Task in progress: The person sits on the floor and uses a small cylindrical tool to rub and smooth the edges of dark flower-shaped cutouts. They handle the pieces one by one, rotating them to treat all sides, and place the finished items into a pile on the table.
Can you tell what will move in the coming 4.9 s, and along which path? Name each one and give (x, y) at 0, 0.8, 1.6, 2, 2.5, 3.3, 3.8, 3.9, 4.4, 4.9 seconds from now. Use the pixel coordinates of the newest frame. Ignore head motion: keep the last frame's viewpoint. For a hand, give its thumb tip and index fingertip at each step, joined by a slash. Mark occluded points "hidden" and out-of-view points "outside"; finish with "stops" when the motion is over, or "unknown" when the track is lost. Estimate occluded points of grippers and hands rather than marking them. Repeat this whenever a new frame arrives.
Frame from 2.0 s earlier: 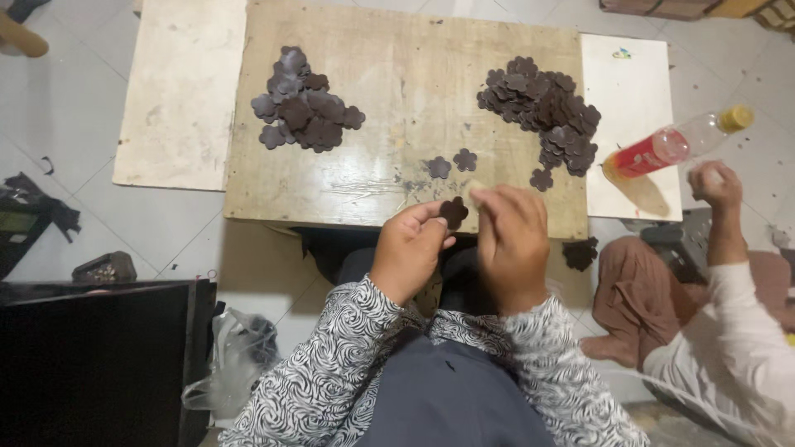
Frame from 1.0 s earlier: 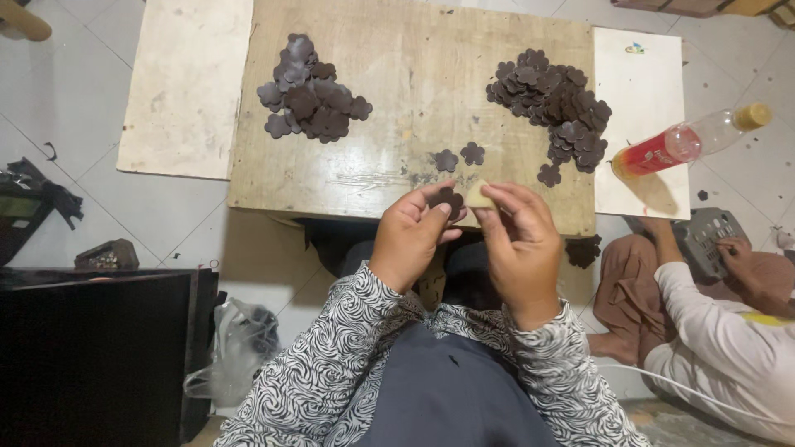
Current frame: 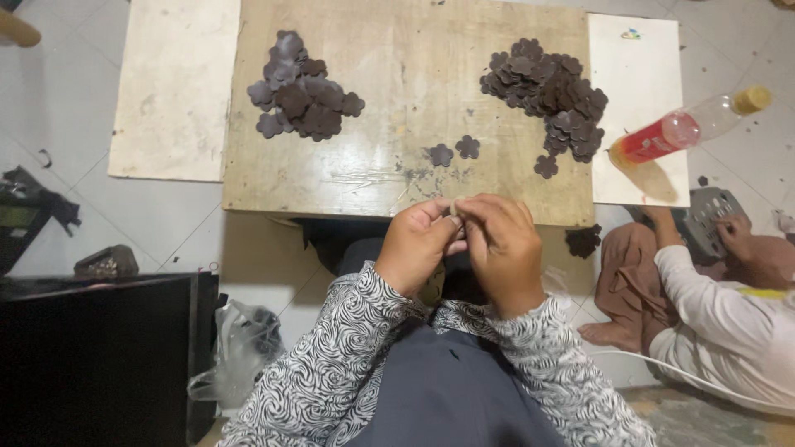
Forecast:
dark flower-shaped cutout: (452, 221) (453, 205) (446, 202) (451, 209) (458, 218) (447, 210) (460, 198) (466, 198) (454, 208) (450, 211)
left hand: (457, 215)/(472, 204) (452, 211)/(472, 199) (445, 210)/(461, 195) (450, 228)/(470, 211) (456, 227)/(472, 210) (427, 203)/(450, 206) (444, 203)/(455, 189) (442, 201)/(461, 191) (450, 211)/(460, 203) (448, 214)/(472, 207)
right hand: (475, 213)/(470, 201) (472, 216)/(468, 204) (467, 218)/(467, 205) (454, 224)/(447, 212) (477, 209)/(471, 197) (483, 226)/(481, 213) (465, 229)/(461, 215) (460, 230)/(461, 215) (483, 212)/(484, 193) (466, 220)/(464, 206)

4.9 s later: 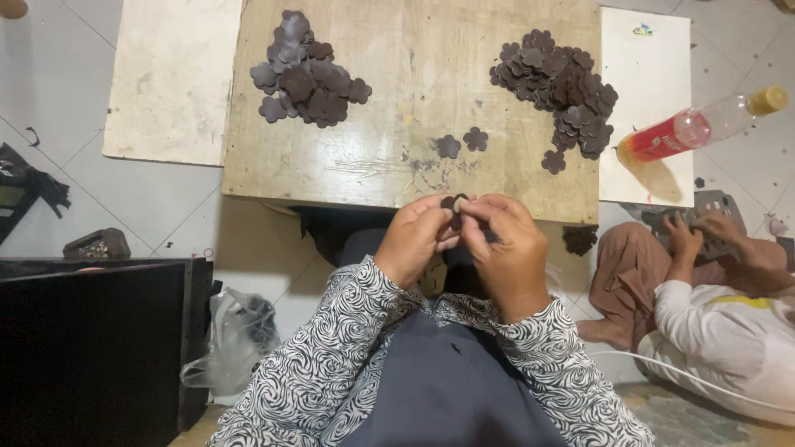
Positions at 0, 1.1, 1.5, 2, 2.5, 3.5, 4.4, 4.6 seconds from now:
small yellowish sponge-like tool: (460, 205) (451, 214) (461, 209) (444, 205) (457, 199) (477, 207) (450, 210) (462, 199)
dark flower-shaped cutout: (453, 205) (445, 198) (444, 200) (447, 210) (450, 220) (446, 206) (446, 221) (456, 219)
left hand: (451, 207)/(476, 201) (439, 202)/(462, 195) (437, 203)/(458, 194) (447, 216)/(469, 203) (447, 217)/(468, 211) (447, 215)/(452, 185) (455, 233)/(467, 221) (454, 231)/(467, 214)
right hand: (471, 214)/(470, 200) (457, 240)/(456, 223) (471, 231)/(469, 213) (456, 227)/(450, 208) (468, 220)/(463, 204) (479, 214)/(479, 197) (464, 215)/(460, 203) (475, 213)/(476, 202)

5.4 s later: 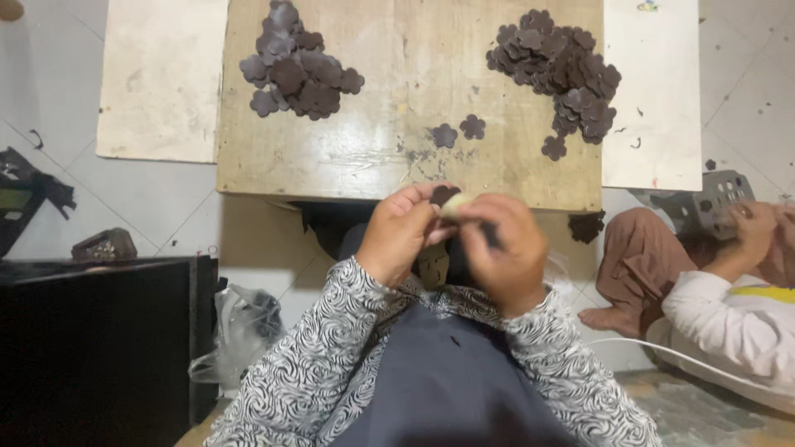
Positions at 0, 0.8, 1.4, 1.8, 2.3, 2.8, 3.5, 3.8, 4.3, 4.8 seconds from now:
small yellowish sponge-like tool: (455, 206) (468, 209) (465, 201) (463, 196) (462, 201) (478, 194) (546, 144) (537, 147) (511, 153) (476, 170)
dark flower-shaped cutout: (443, 197) (445, 201) (449, 207) (452, 211) (444, 204) (397, 186) hidden hidden hidden hidden
dark flower-shaped cutout: (443, 135) (443, 135) (443, 135) (443, 135) (443, 135) (443, 135) (443, 135) (443, 135) (437, 170) (446, 173)
left hand: (435, 205)/(450, 190) (450, 207)/(459, 194) (446, 224)/(465, 212) (444, 219)/(457, 212) (427, 201)/(446, 200) (388, 184)/(390, 177) (373, 119)/(281, 79) (444, 153)/(425, 130) (437, 182)/(422, 164) (437, 186)/(444, 165)
right hand: (470, 217)/(472, 208) (467, 212)/(469, 191) (449, 218)/(444, 203) (481, 205)/(483, 192) (484, 212)/(482, 199) (489, 190)/(489, 184) (544, 145)/(541, 141) (534, 145)/(535, 138) (509, 154)/(518, 152) (495, 172)/(489, 156)

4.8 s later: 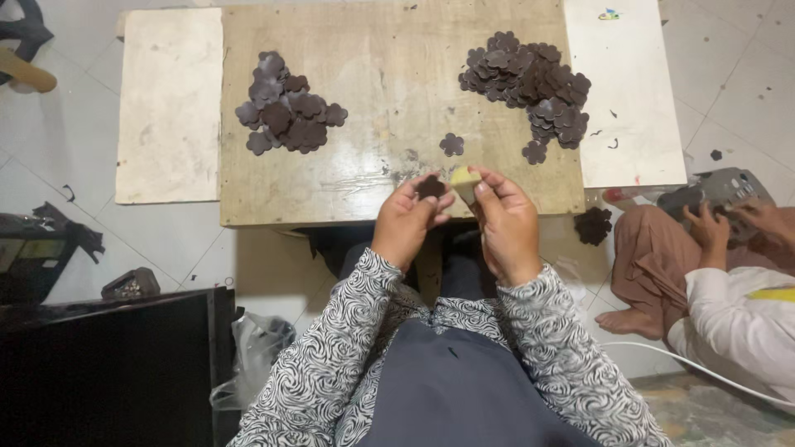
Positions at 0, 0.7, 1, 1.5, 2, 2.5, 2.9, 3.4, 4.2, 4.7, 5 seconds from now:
small yellowish sponge-like tool: (465, 183) (426, 202) (420, 209) (444, 207) (453, 206) (472, 187) (477, 178) (483, 188) (472, 190) (483, 194) (462, 200)
dark flower-shaped cutout: (430, 189) (420, 216) (421, 202) (442, 208) (443, 211) (436, 210) (436, 212) (435, 205) (443, 215) (436, 206) (432, 208)
left hand: (431, 201)/(436, 180) (433, 217)/(451, 199) (420, 214)/(436, 193) (434, 219)/(450, 196) (445, 224)/(461, 197) (438, 215)/(459, 196) (445, 216)/(467, 195) (437, 211)/(457, 189) (448, 219)/(468, 203) (437, 216)/(456, 194) (437, 212)/(457, 190)
right hand: (483, 183)/(475, 169) (442, 224)/(433, 201) (450, 225)/(432, 209) (459, 221)/(454, 204) (474, 213)/(467, 189) (480, 194)/(487, 179) (487, 182)/(488, 173) (493, 193)/(493, 177) (481, 193)/(480, 183) (488, 200)/(489, 188) (470, 207)/(471, 193)

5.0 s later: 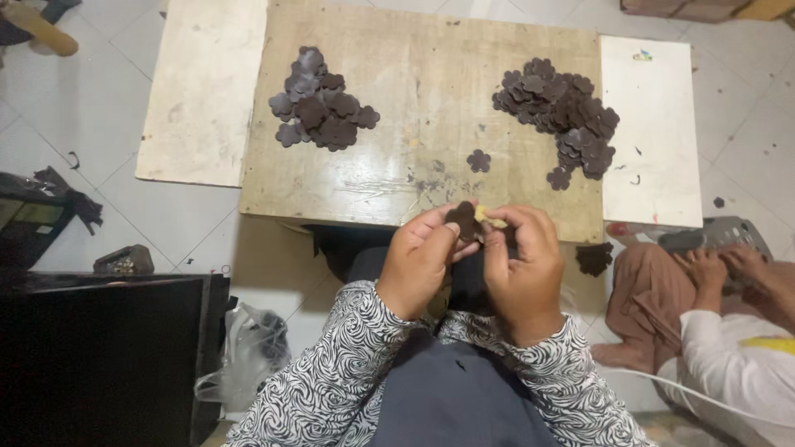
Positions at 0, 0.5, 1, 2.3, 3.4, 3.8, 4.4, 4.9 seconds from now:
small yellowish sponge-like tool: (484, 216) (483, 229) (461, 232) (479, 225) (483, 212) (506, 206) (465, 225) (478, 217)
dark flower-shaped cutout: (463, 221) (447, 204) (457, 212) (457, 218) (458, 211) (459, 209) (449, 210) (451, 214)
left hand: (455, 225)/(476, 205) (438, 211)/(456, 191) (449, 218)/(469, 208) (457, 227)/(464, 203) (456, 218)/(455, 187) (455, 214)/(449, 183) (445, 219)/(443, 188) (445, 219)/(450, 192)
right hand: (491, 225)/(495, 210) (486, 236)/(491, 224) (468, 242)/(470, 227) (477, 231)/(481, 217) (483, 225)/(491, 217) (505, 217)/(511, 204) (475, 233)/(471, 219) (490, 228)/(488, 217)

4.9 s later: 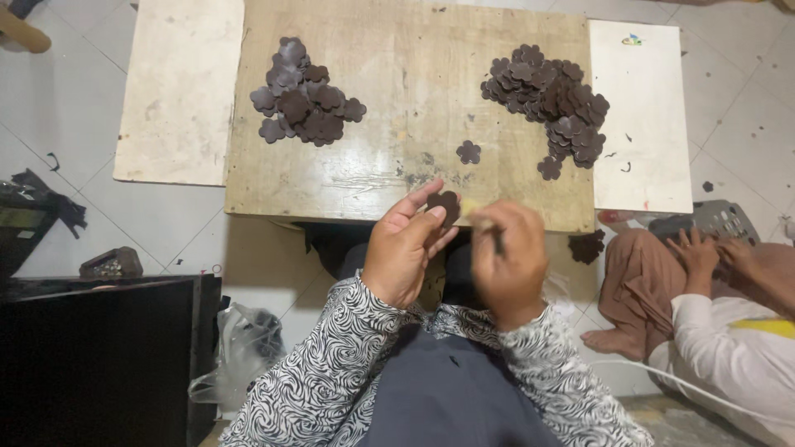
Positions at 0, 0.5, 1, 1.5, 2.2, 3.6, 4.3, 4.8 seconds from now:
small yellowish sponge-like tool: (470, 210) (477, 212) (464, 220) (476, 213) (457, 217) (467, 215) (473, 219) (488, 215)
dark flower-shaped cutout: (442, 207) (439, 206) (434, 212) (437, 206) (452, 230) (454, 222) (443, 211) (440, 203)
left hand: (436, 212)/(441, 184) (434, 205)/(438, 193) (445, 217)/(448, 206) (443, 217)/(454, 201) (458, 239)/(469, 234) (447, 233)/(468, 218) (426, 223)/(449, 209) (427, 213)/(445, 185)
right hand: (482, 220)/(479, 209) (497, 212)/(490, 194) (476, 237)/(473, 224) (486, 225)/(496, 199) (480, 228)/(462, 210) (485, 220)/(472, 196) (488, 230)/(479, 208) (500, 216)/(503, 191)

